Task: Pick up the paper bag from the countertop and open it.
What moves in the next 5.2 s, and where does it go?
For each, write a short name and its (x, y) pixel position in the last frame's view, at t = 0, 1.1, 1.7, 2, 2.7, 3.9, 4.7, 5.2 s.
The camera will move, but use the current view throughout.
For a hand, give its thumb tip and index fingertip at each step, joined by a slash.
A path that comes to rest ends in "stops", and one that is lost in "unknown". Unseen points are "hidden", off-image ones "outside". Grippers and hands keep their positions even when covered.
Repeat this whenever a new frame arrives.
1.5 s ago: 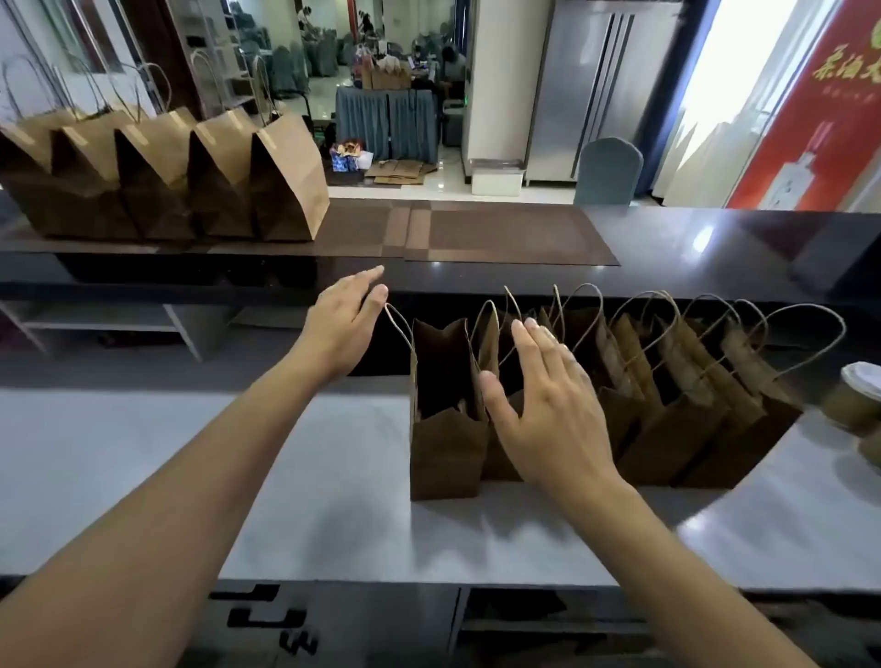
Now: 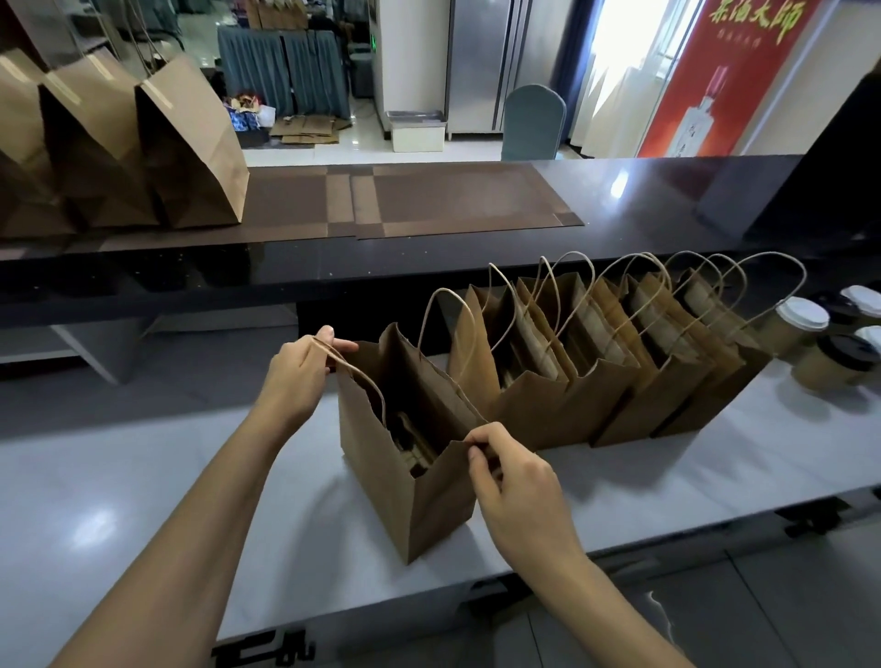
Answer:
brown paper bag with handles: (410, 443) outside outside outside outside outside outside outside
left hand: (323, 327)/(357, 352) (739, 478)/(753, 517) outside outside outside outside outside outside
right hand: (472, 451)/(464, 448) outside outside outside outside outside outside outside

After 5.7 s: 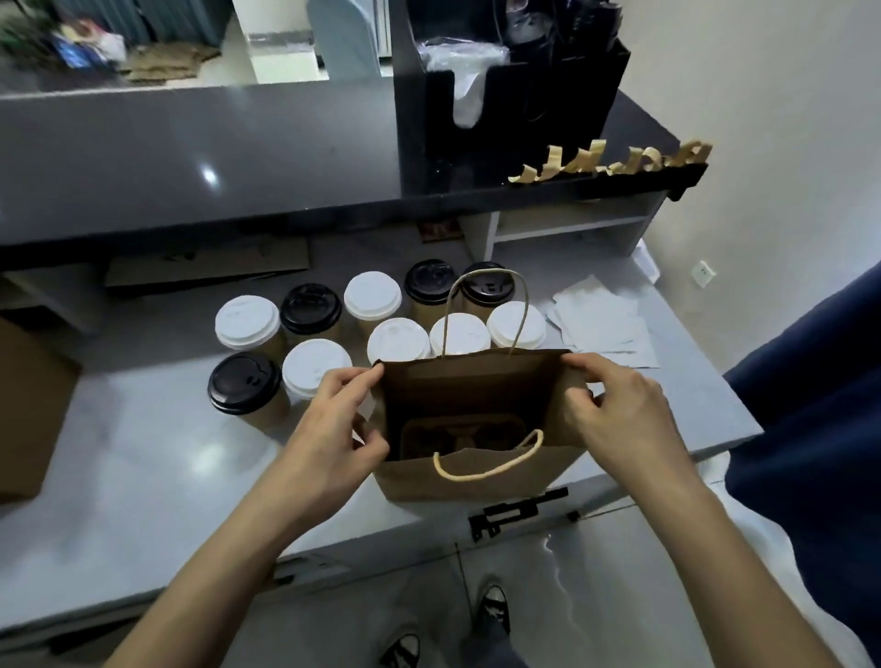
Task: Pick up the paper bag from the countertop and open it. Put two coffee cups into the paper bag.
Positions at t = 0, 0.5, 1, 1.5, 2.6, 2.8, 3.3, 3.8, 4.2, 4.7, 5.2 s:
brown paper bag with handles: (475, 424) (466, 406) (465, 405) (473, 402) (469, 396) (471, 398) (467, 400) (461, 417) (457, 402) stops
paper coffee cup with white lid: (516, 328) (516, 328) (516, 328) (516, 328) (535, 314) (561, 287) (534, 286) (438, 384) (419, 417) (413, 426) (407, 433)
left hand: (375, 432)/(384, 363) (394, 434)/(363, 365) (410, 415)/(400, 393) (422, 434)/(411, 371) (424, 437)/(406, 361) (431, 442)/(404, 356) (435, 452)/(401, 344) (436, 454)/(396, 338) (433, 457)/(390, 341) stops
right hand: (577, 378)/(565, 349) (549, 346)/(531, 323) (543, 351)/(526, 325) (552, 310)/(543, 305) (524, 345)/(547, 284) (550, 313)/(580, 249) (552, 340)/(552, 230) (467, 422)/(417, 333) (436, 439)/(388, 380) (426, 445)/(386, 390) (420, 443)/(376, 398)

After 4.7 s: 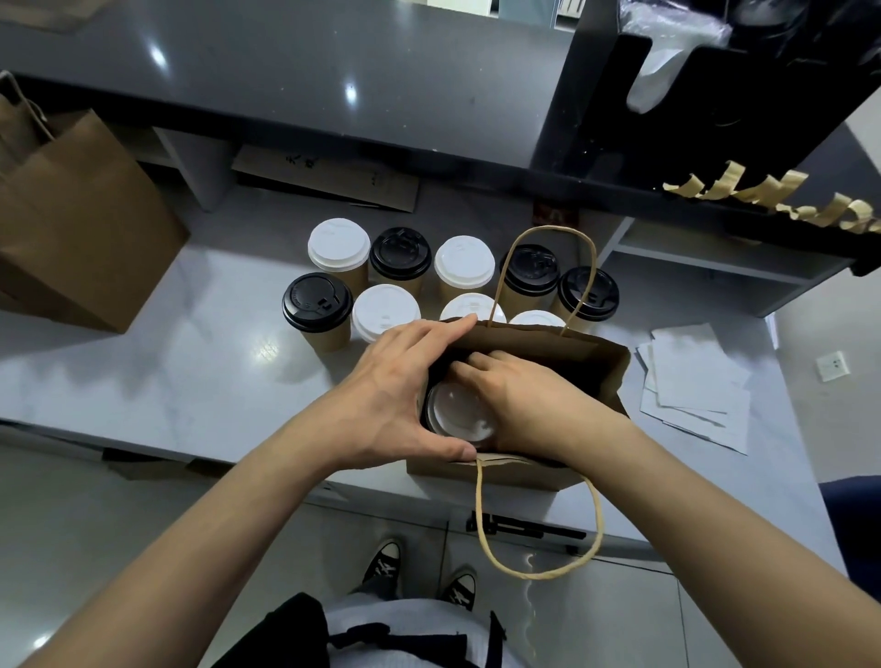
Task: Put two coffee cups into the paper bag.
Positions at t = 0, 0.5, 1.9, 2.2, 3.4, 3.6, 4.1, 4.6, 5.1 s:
brown paper bag with handles: (518, 408) (516, 405) (547, 413) (550, 408) (548, 410) (546, 413) (544, 419) (534, 417) (534, 416)
paper coffee cup with white lid: (458, 410) (450, 414) (479, 421) stops
paper coffee cup with black lid: (586, 299) (586, 299) (586, 299) (591, 297) (655, 285) (705, 267) (621, 346) (552, 393) (542, 414)
left hand: (470, 455)/(474, 318) (467, 455)/(473, 318) (489, 456)/(500, 335) (488, 449)/(499, 335) (487, 452)/(506, 358) (488, 455)/(508, 360) (487, 456)/(510, 354) (486, 458)/(513, 346) (486, 459)/(516, 353)
right hand: (465, 435)/(445, 364) (459, 430)/(433, 367) (649, 318)/(642, 309) (595, 317)/(611, 274) (653, 306)/(712, 241) (707, 288)/(782, 218) (649, 403)/(677, 268) (567, 434)/(567, 354) (551, 443)/(554, 374)

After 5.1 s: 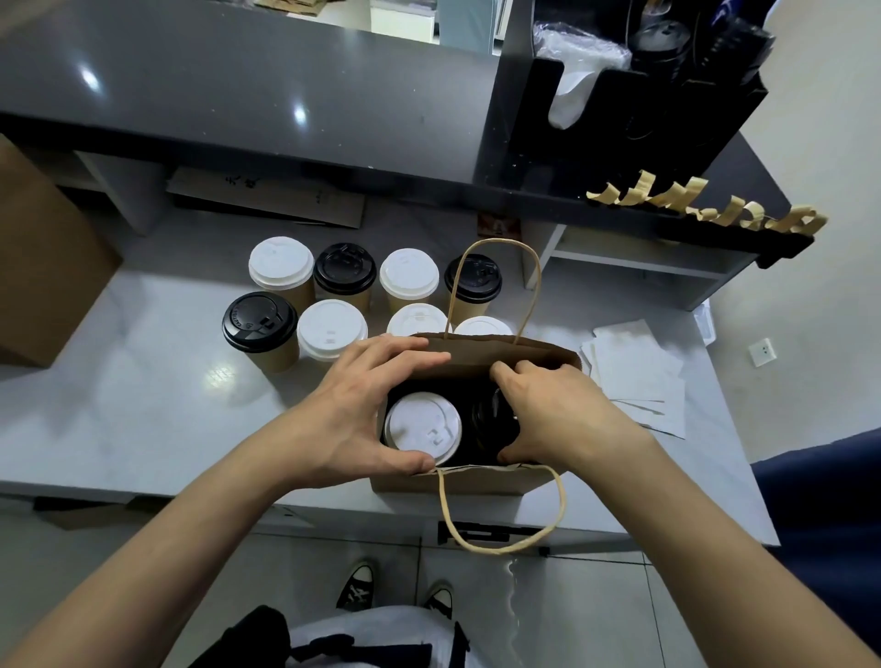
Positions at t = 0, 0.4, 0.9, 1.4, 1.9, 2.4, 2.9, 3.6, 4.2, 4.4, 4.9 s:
brown paper bag with handles: (472, 416) (473, 416) (475, 419) (470, 421) (473, 426) (527, 415) (592, 403) (629, 403) (636, 394) stops
paper coffee cup with black lid: (496, 417) (497, 420) (492, 425) (546, 439) (546, 439) (546, 439) (546, 439) (546, 439) (546, 439) (546, 439) hidden
left hand: (428, 463)/(452, 356) (429, 468)/(449, 361) (428, 472)/(450, 365) (427, 474)/(449, 367) (433, 472)/(456, 367) (487, 471)/(509, 366) (542, 447)/(551, 355) (565, 407)/(582, 343) (635, 270)/(644, 241) (624, 247)/(642, 220) (669, 127)/(690, 94)
right hand: (495, 442)/(495, 375) (494, 442)/(499, 383) (508, 428)/(501, 393) (479, 427)/(498, 392) (568, 425)/(572, 372) (619, 413)/(618, 360) (664, 409)/(650, 359) (695, 400)/(668, 353) (745, 264)/(723, 233) (749, 235)/(726, 207) (749, 95)/(734, 77)

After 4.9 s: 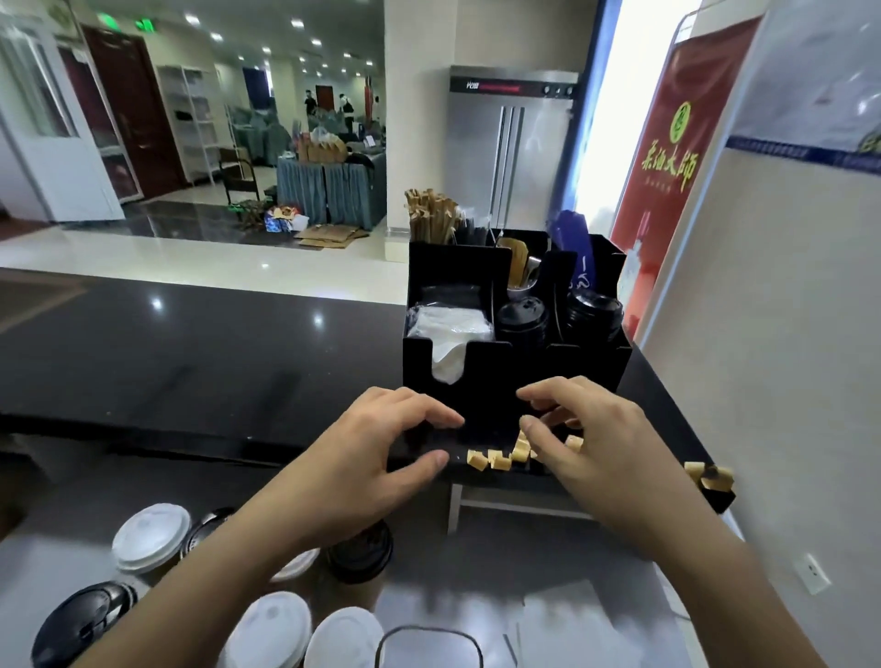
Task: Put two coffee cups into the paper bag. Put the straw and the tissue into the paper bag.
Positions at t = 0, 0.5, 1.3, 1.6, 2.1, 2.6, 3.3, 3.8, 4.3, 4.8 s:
wrapped black straws: hidden hidden hidden hidden hidden (468, 231) (480, 215) (478, 187) (458, 247) (439, 307)
left hand: (447, 447)/(465, 414) (476, 282)/(486, 261) (462, 257)/(471, 244) (462, 252)/(471, 239) (459, 251)/(469, 239) (460, 253)/(470, 242) (474, 228)/(474, 201) (489, 207)/(482, 182) (478, 254)/(470, 262) (459, 315)/(450, 323)
right hand: (525, 411)/(516, 389) (515, 264)/(510, 265) (478, 228)/(475, 223) (468, 233)/(467, 215) (455, 235)/(459, 222) (470, 233)/(472, 230) (490, 200)/(488, 194) (491, 157)/(490, 150) (464, 194)/(469, 184) (436, 272)/(451, 271)

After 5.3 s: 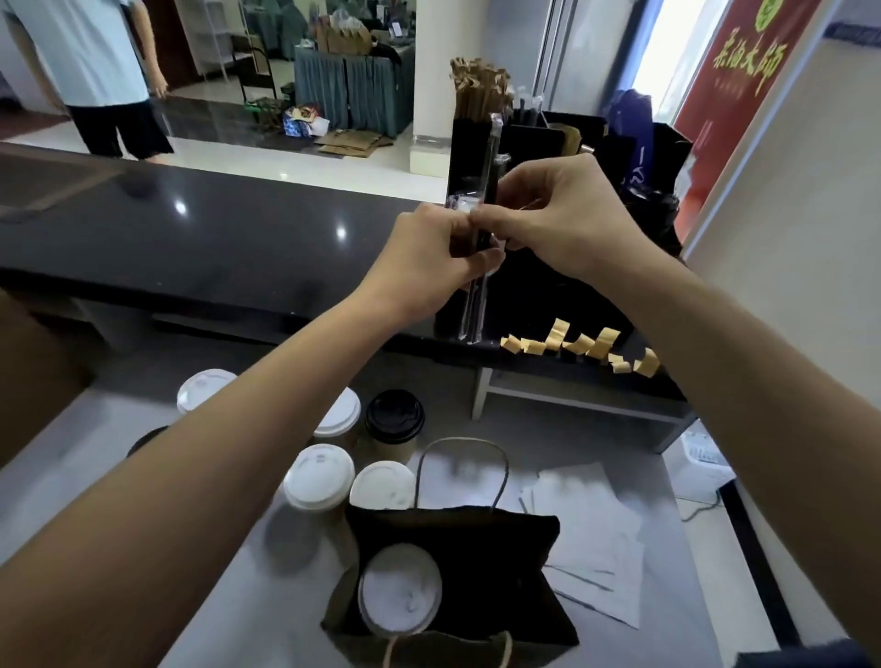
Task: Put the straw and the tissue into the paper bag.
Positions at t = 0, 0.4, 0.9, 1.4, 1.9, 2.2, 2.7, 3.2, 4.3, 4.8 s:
wrapped black straws: (482, 231) (501, 259) (547, 317) (547, 427) (504, 497) (489, 520) (473, 529) (451, 525) hidden hidden
left hand: (496, 255)/(491, 253) (506, 277)/(503, 278) (534, 355)/(531, 339) (519, 470)/(520, 442) (436, 516)/(435, 501) (411, 569)/(405, 550) (392, 606)/(400, 511) (389, 615)/(404, 500) (390, 616)/(408, 499) (392, 615)/(412, 503)
right hand: (474, 212)/(489, 217) (505, 234)/(495, 232) (557, 298)/(542, 272) (557, 412)/(550, 378) (512, 489)/(505, 478) (498, 517)/(489, 515) (475, 544)/(463, 538) (468, 524)/(455, 508) (457, 526)/(435, 521) (461, 531)/(435, 516)

